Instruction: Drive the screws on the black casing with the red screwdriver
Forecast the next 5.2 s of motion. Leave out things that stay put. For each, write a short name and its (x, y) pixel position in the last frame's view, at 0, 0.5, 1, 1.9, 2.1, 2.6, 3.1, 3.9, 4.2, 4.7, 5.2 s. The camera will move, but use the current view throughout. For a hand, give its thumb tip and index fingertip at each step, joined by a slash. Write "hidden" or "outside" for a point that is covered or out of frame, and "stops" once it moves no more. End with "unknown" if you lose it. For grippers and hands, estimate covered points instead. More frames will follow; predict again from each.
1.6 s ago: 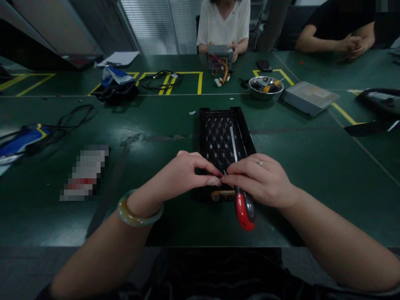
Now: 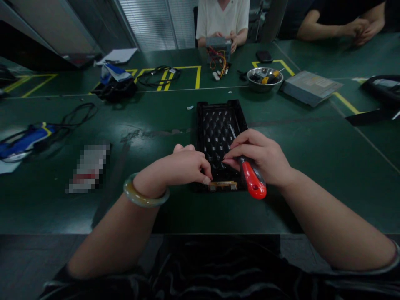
red and black screwdriver: (247, 168) (250, 167) (272, 139) (277, 130) (277, 135) (278, 132) (277, 127) (265, 135) (251, 142) (240, 151) (235, 150)
left hand: (208, 181)/(208, 183) (210, 181)/(207, 181) (210, 179)/(208, 179) (216, 153)/(219, 149) (217, 146)/(222, 140) (222, 142)/(220, 144) (214, 151)/(212, 152) (215, 164)/(214, 161) (206, 164)/(209, 163) (203, 176)/(205, 180) (204, 176)/(204, 182)
right hand: (229, 163)/(227, 158) (232, 161)/(229, 156) (236, 148)/(244, 141) (249, 133)/(255, 141) (246, 141)/(254, 146) (248, 139)/(256, 144) (253, 130)/(257, 139) (269, 130)/(256, 132) (239, 162)/(230, 148) (225, 171)/(216, 157) (225, 169)/(219, 145)

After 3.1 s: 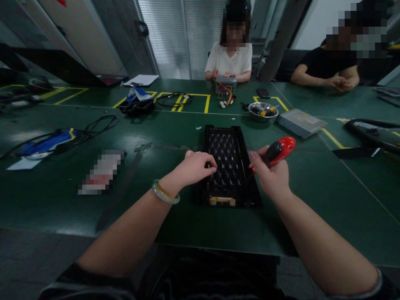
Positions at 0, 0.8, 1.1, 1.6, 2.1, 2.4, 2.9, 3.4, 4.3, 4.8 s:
red and black screwdriver: (270, 156) (259, 162) (248, 166) (240, 172) (237, 171) (232, 165) (237, 165) (235, 168) stops
left hand: (217, 169)/(216, 169) (217, 180)/(216, 178) (210, 179)/(212, 179) (207, 190)/(207, 194) (207, 191)/(207, 196) (208, 190)/(208, 195) stops
right hand: (251, 156)/(254, 163) (261, 159)/(253, 158) (239, 180)/(233, 169) (227, 186)/(221, 175) (227, 186)/(224, 166) (232, 177)/(226, 161) (233, 174)/(229, 160) (232, 179)/(226, 173) (225, 186)/(223, 153) (226, 188)/(242, 141)

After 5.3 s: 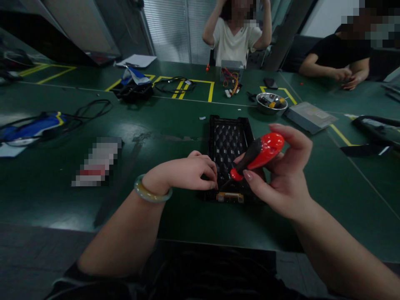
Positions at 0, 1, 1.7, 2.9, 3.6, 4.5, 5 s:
red and black screwdriver: (250, 158) (243, 159) (238, 157) (243, 155) (241, 157) (243, 155) (243, 154)
right hand: (244, 179)/(268, 132) (245, 176)/(242, 135) (241, 174)/(233, 133) (247, 167)/(244, 124) (244, 170)/(239, 127) (245, 170)/(242, 126) (246, 168)/(243, 124)

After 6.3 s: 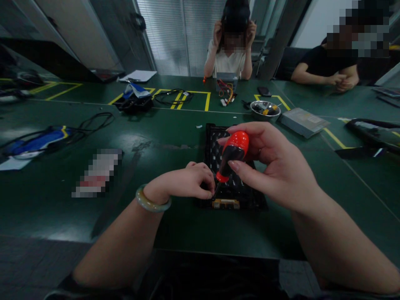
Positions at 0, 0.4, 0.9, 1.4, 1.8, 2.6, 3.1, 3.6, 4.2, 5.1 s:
right hand: (233, 168)/(229, 132) (231, 165)/(229, 131) (233, 160)/(232, 129) (233, 159)/(232, 129) (233, 158)/(232, 129) (231, 163)/(229, 132) (232, 164)/(230, 134) (232, 172)/(227, 141) (232, 168)/(227, 139) (229, 181)/(220, 131)

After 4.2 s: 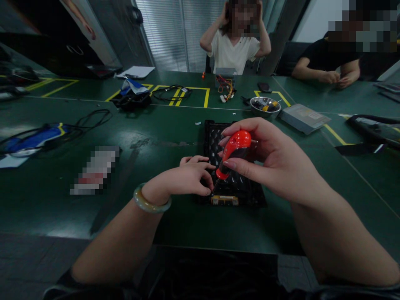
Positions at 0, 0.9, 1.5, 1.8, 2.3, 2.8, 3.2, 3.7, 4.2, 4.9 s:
red and black screwdriver: (231, 157) (229, 161) (228, 158) (241, 148) (311, 107) (290, 144) (288, 162) (279, 160) (277, 145) (253, 164)
small metal screw: hidden hidden hidden hidden hidden hidden hidden (225, 180) (229, 176) (236, 168)
left hand: (211, 192)/(211, 191) (211, 191)/(212, 186) (211, 192)/(211, 188) (210, 193)/(211, 192) (211, 192)/(212, 191) (221, 175)/(222, 174) (224, 177)/(219, 177) (223, 179)/(224, 178) (222, 173)/(222, 174) (234, 170)/(233, 167)
right hand: (229, 164)/(225, 134) (227, 176)/(217, 125) (229, 169)/(223, 136) (241, 155)/(238, 116) (341, 83)/(349, 57) (316, 127)/(303, 128) (294, 137)/(285, 149) (290, 136)/(279, 150) (281, 139)/(270, 136) (243, 174)/(244, 161)

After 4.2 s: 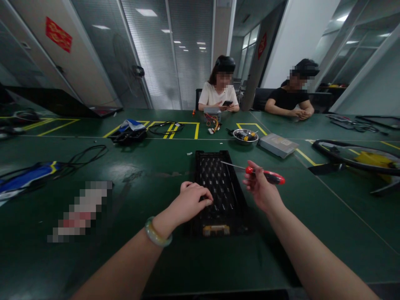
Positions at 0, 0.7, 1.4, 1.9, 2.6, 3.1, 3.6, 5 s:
red and black screwdriver: (255, 172) (236, 191) (237, 189) (237, 189) (240, 183) (243, 182) stops
small metal screw: (218, 204) (222, 196) (224, 198) (224, 199) (226, 212) (227, 221) hidden hidden
left hand: (212, 202)/(212, 202) (221, 198)/(220, 195) (221, 199)/(224, 195) (221, 201)/(225, 196) (220, 204)/(219, 204) (227, 218)/(225, 220) stops
right hand: (256, 168)/(249, 165) (229, 201)/(228, 189) (227, 200)/(228, 185) (227, 200)/(227, 185) (231, 190)/(232, 178) (235, 189)/(235, 178) stops

